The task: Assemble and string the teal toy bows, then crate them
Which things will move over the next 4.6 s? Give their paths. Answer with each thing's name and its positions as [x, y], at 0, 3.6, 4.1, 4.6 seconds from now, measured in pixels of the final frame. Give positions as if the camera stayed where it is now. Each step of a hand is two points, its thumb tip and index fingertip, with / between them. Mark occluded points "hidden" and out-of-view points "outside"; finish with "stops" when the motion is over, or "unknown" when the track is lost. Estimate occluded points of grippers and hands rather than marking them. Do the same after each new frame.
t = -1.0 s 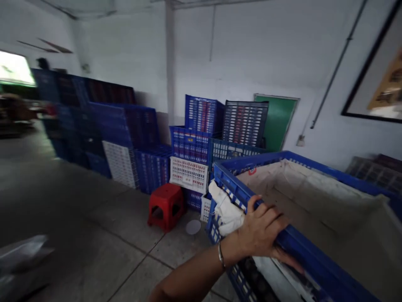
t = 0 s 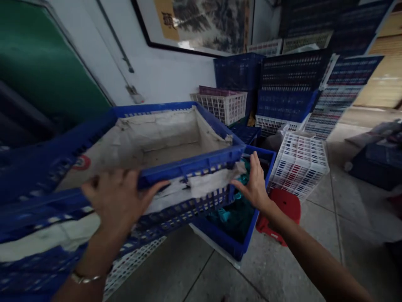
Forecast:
white crate with striped liner: [298, 164] [307, 149] [331, 146] [340, 152]
left hand: [166, 178]/[138, 167] [282, 147]/[280, 152] [302, 148]/[298, 149] [315, 153]/[313, 156]

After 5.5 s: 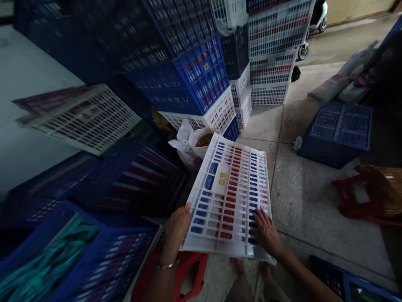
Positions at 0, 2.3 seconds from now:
white crate with striped liner: [229, 198] [242, 218]
left hand: [187, 204]/[187, 215] [206, 268]/[206, 261]
right hand: [257, 228]/[252, 215] [240, 250]/[230, 229]

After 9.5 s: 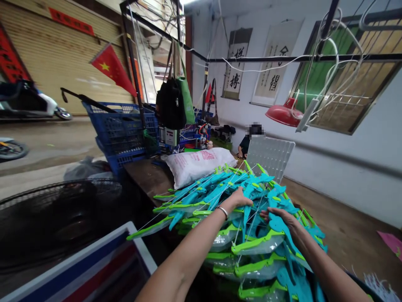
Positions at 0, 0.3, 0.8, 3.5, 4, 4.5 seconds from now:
pair of teal and green toy bows: [237, 201] [246, 183] [187, 174] outside outside outside
teal and green toy bow: [275, 213] [276, 205] [248, 201] outside outside outside
left hand: [252, 199]/[247, 191] [249, 199]/[245, 176] [178, 236]/[170, 185] outside outside outside
right hand: [264, 206]/[263, 211] [268, 203]/[267, 201] [235, 228]/[233, 214] outside outside outside

